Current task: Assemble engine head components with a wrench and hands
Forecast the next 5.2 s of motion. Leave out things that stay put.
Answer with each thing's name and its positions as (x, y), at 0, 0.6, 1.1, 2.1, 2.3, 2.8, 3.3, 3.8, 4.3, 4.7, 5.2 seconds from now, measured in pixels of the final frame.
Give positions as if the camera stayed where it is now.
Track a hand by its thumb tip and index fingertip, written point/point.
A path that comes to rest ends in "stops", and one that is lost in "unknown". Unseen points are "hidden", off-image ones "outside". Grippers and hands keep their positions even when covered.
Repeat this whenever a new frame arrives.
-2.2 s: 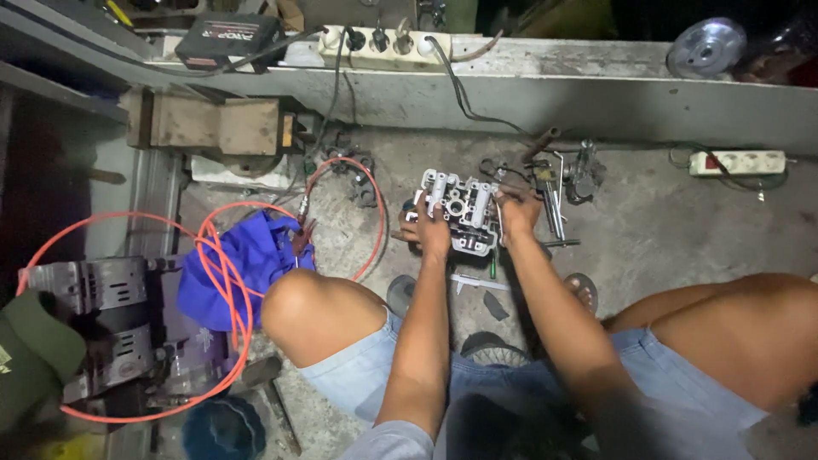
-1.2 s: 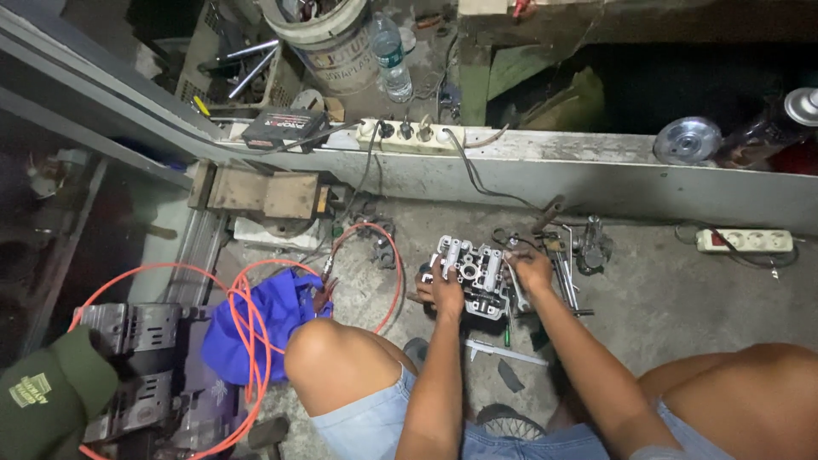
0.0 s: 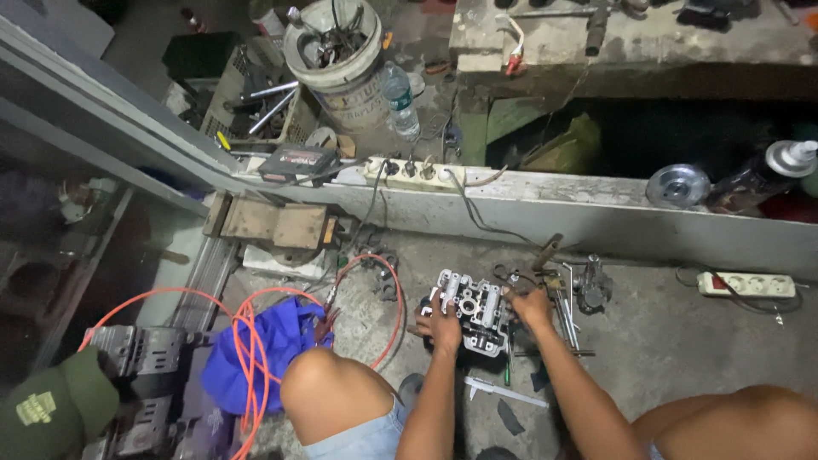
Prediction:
silver combination wrench: (516, 295) (515, 292) (518, 290) (512, 294) (516, 308) (515, 287) (516, 319) (515, 289) (517, 314) (514, 287) (511, 318)
right hand: (502, 293)/(521, 299) (504, 291)/(516, 294) (509, 290)/(516, 293) (508, 289)/(511, 285) (510, 295)/(522, 295) (506, 288)/(512, 288) (494, 289)/(508, 293) (507, 295)/(514, 293) (507, 297)/(507, 300) (504, 294)/(507, 287) (492, 284)/(511, 289)

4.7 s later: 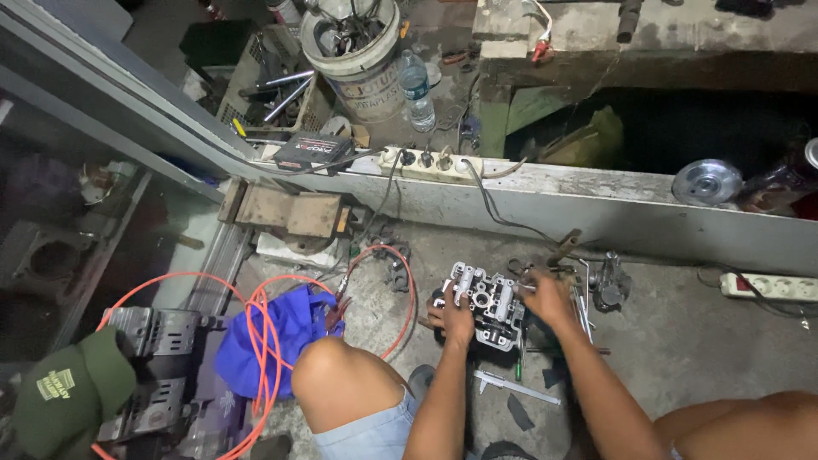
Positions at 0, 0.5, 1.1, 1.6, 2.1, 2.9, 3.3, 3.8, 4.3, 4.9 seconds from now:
silver combination wrench: (529, 286) (526, 318) (539, 293) (534, 296) (536, 294) (533, 283) (533, 294) (538, 308) (538, 288) (535, 317)
right hand: (519, 294)/(522, 286) (508, 282)/(526, 288) (535, 288)/(551, 289) (523, 288)/(530, 283) (523, 288)/(528, 286) (526, 290)/(532, 284) (510, 287)/(522, 289) (507, 288)/(538, 296) (520, 284)/(530, 290) (508, 286)/(527, 290)

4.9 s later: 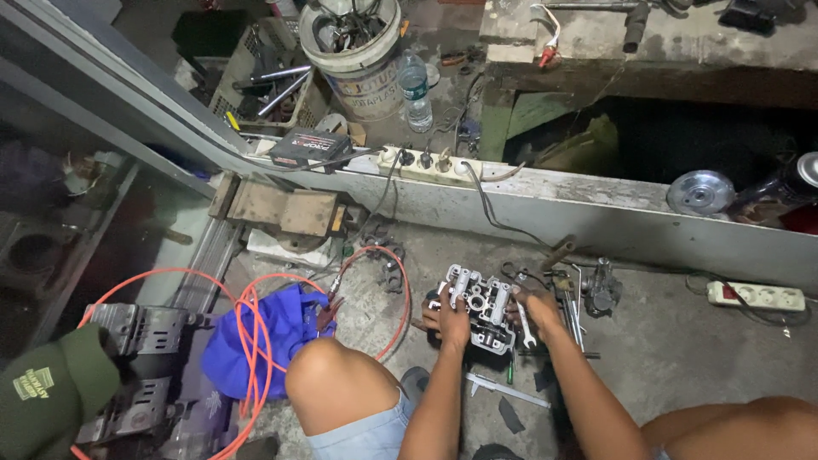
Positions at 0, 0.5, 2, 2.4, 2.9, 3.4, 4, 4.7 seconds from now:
silver combination wrench: (525, 323) (523, 288) (525, 324) (529, 312) (527, 290) (515, 322) (530, 284) (535, 322)
right hand: (499, 292)/(517, 296) (515, 292)/(523, 288) (505, 292)/(527, 292) (505, 297)/(524, 298) (517, 291)/(527, 289) (512, 289)/(510, 300) (517, 287)/(524, 287) (514, 295)/(527, 295)

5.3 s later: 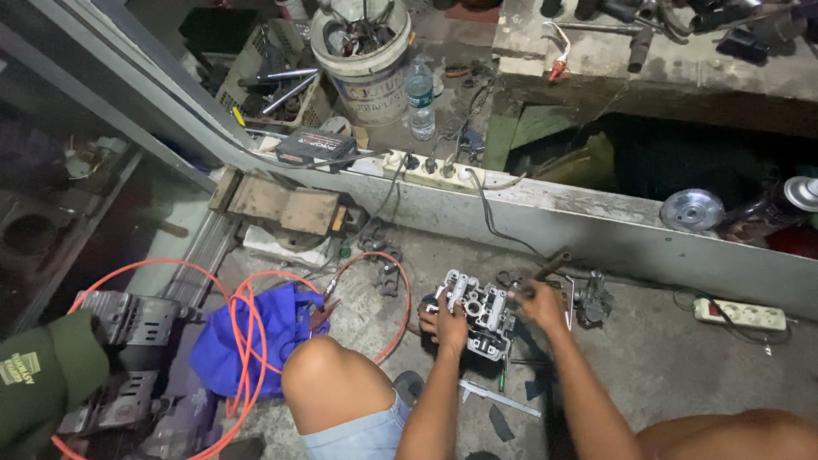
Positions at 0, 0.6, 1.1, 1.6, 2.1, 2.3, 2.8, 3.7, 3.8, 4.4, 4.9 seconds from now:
silver combination wrench: (523, 295) (517, 334) (516, 331) (523, 292) (520, 329) (513, 329) (525, 291) (530, 330) (526, 308) (529, 296) (523, 317)
right hand: (510, 299)/(517, 294) (505, 301)/(519, 302) (515, 303)/(523, 313) (512, 300)/(529, 294) (507, 300)/(516, 301) (509, 299)/(509, 305) (519, 296)/(522, 296) (514, 304)/(520, 310) (516, 304)/(525, 307) (516, 297)/(523, 293) (516, 300)/(511, 305)

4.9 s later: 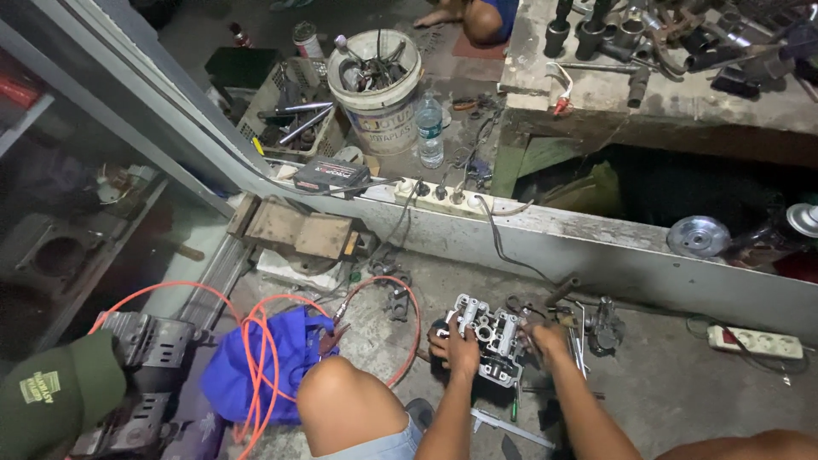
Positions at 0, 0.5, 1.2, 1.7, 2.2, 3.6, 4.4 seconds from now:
silver combination wrench: (532, 342) (524, 303) (528, 355) (523, 350) (527, 352) (523, 350) (533, 329)
right hand: (524, 325)/(520, 330) (521, 313)/(521, 318) (521, 324)/(540, 328) (522, 322)/(519, 332) (521, 328)/(525, 339) (511, 321)/(523, 330) (539, 325)/(537, 317)

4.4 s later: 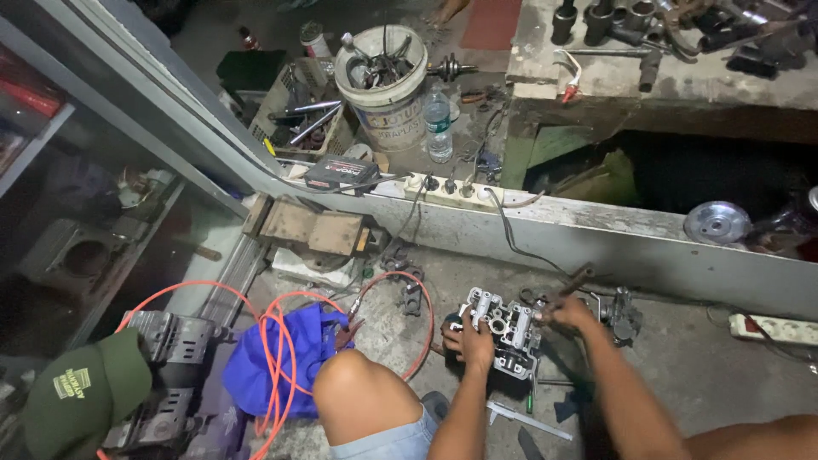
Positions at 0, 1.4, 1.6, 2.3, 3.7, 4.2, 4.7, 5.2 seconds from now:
silver combination wrench: (547, 317) (546, 324) (547, 325) (549, 321) (547, 339) (543, 345) (545, 348) (536, 302)
right hand: (553, 313)/(550, 305) (535, 317)/(541, 319) (537, 318)/(550, 324) (542, 314)/(548, 316) (534, 308)/(546, 286) (535, 316)/(533, 317) (535, 314)/(547, 325) (519, 313)/(519, 308)

